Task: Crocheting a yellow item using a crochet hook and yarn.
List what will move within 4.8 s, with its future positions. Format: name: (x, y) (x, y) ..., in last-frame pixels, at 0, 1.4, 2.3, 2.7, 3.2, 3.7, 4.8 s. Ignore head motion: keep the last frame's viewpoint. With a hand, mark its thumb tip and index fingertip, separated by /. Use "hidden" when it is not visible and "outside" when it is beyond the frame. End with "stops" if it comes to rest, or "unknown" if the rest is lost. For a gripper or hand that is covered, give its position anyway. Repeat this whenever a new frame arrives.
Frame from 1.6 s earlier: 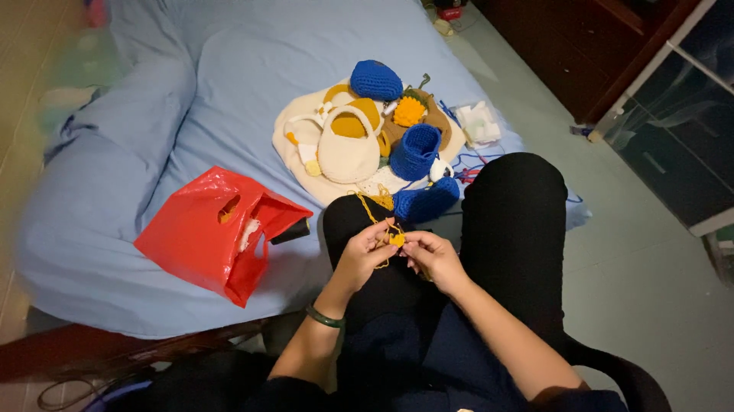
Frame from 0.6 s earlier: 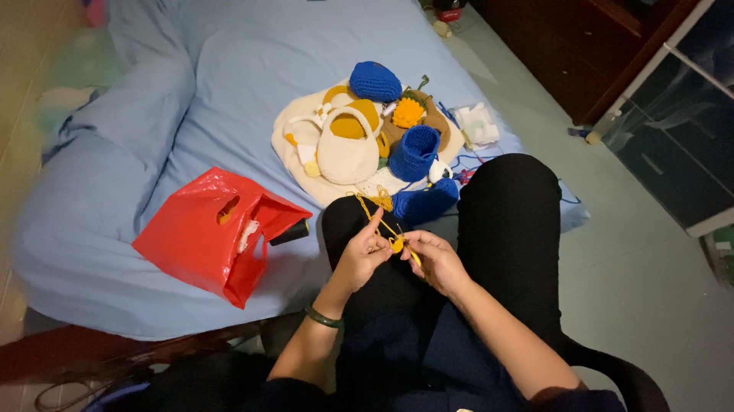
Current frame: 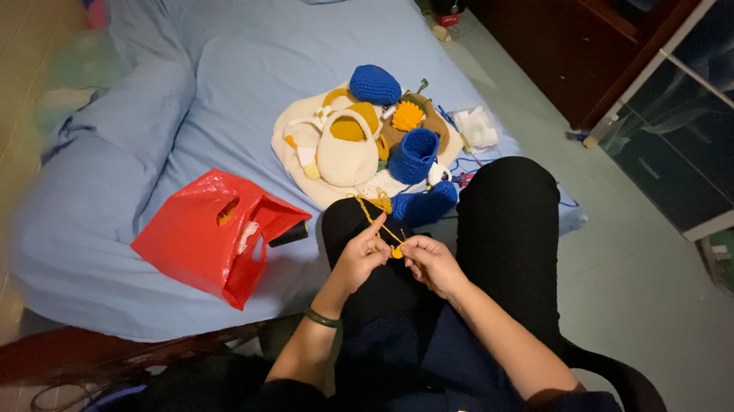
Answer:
small yellow crochet piece with yarn: (397, 252) (402, 239) (402, 250) (430, 269) (448, 293) (442, 287) (441, 276)
yellow-handled crochet hook: (409, 247) (414, 239) (413, 247) (446, 265) (459, 281) (457, 281) (451, 270)
left hand: (386, 256)/(383, 216) (350, 227)/(360, 218) (361, 229)/(365, 225) (407, 241)/(408, 231) (421, 272)/(444, 286) (447, 302)/(451, 251) (435, 281)/(443, 239)
right hand: (404, 249)/(403, 253) (409, 242)/(408, 243) (410, 252)/(406, 254) (438, 268)/(432, 275) (457, 288)/(458, 303) (452, 284)/(451, 299) (460, 273)/(442, 263)

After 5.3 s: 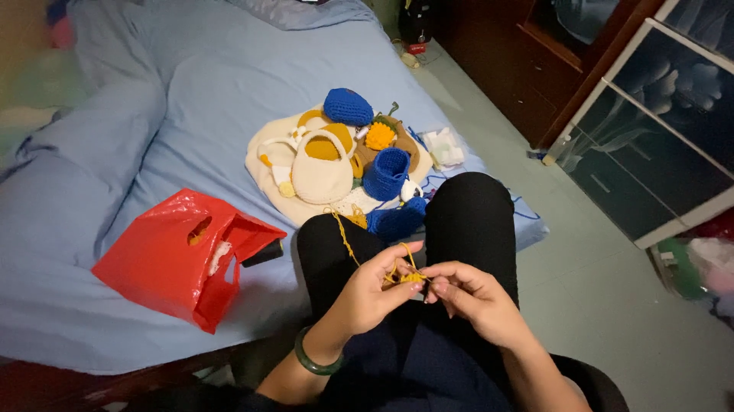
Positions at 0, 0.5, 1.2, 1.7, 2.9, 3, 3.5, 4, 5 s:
yellow-handled crochet hook: (430, 283) (427, 287) (440, 284) stops
left hand: (419, 286)/(421, 245) (416, 290)/(422, 246) (418, 282)/(411, 234) (413, 285)/(414, 237) (423, 291)/(422, 247) stops
right hand: (437, 283)/(419, 274) (433, 287)/(413, 276) (443, 294)/(440, 275) (445, 302)/(443, 278) (451, 300)/(434, 280) (452, 299)/(434, 281) (462, 305)/(432, 291) (464, 302)/(436, 285) (462, 303)/(436, 286)

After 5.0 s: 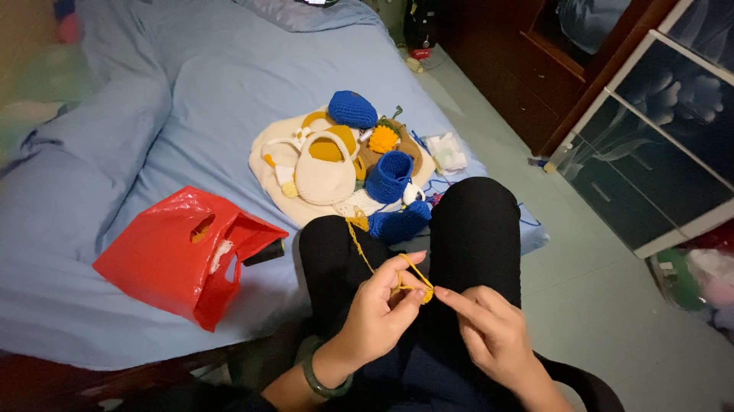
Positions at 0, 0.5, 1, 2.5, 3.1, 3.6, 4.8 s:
yellow-handled crochet hook: (444, 295) (444, 295) (443, 294) (448, 307) (460, 307) (448, 303) (451, 302)
right hand: (464, 310)/(439, 292) (465, 310)/(439, 292) (458, 311)/(437, 291) (457, 315)/(439, 299) (467, 315)/(439, 304) (459, 316)/(439, 299) (454, 309)/(464, 281)

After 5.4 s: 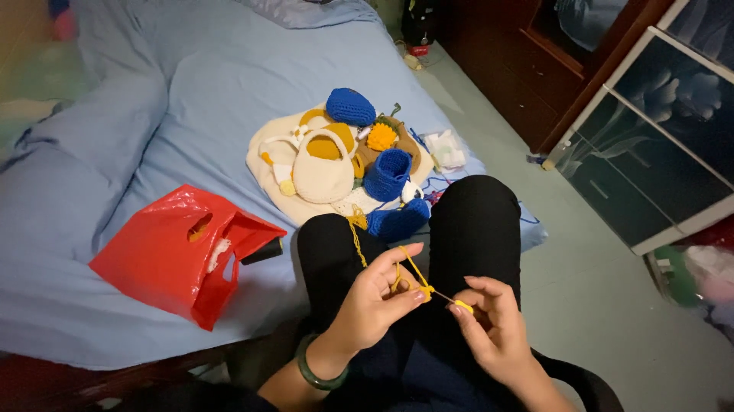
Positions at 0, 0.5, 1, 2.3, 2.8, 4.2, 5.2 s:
yellow-handled crochet hook: (456, 303) (450, 307) (450, 304) (447, 291) (447, 292) (461, 300) (450, 296)
left hand: (424, 295)/(419, 247) (422, 296)/(428, 255) (429, 303)/(435, 263) (422, 288)/(420, 257) (423, 287)/(420, 256) (425, 291)/(424, 266) (429, 296)/(423, 251)
right hand: (457, 314)/(469, 282) (458, 307)/(439, 280) (460, 309)/(439, 289) (464, 309)/(439, 286) (459, 310)/(441, 286) (469, 308)/(441, 296) (452, 302)/(448, 292)

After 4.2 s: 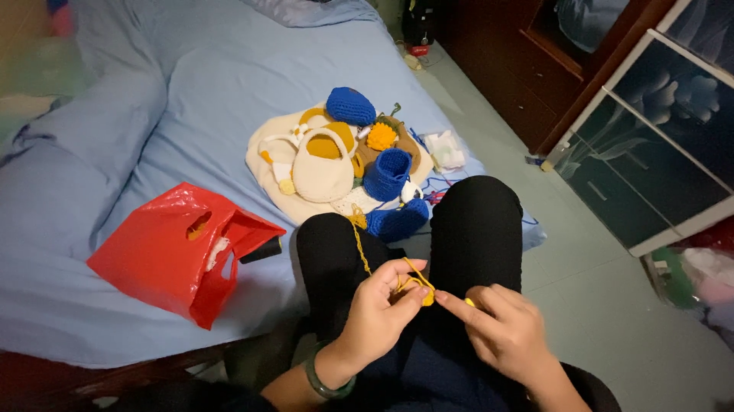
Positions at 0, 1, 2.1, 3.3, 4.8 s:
yellow-handled crochet hook: (461, 300) (451, 296) (450, 299) (450, 304) (445, 300)
left hand: (425, 291)/(425, 266) (430, 296)/(424, 251) (424, 293)/(413, 245) (432, 300)/(424, 251) (421, 297)/(420, 256)
right hand: (469, 308)/(441, 296) (453, 302)/(448, 292) (457, 311)/(451, 302) stops

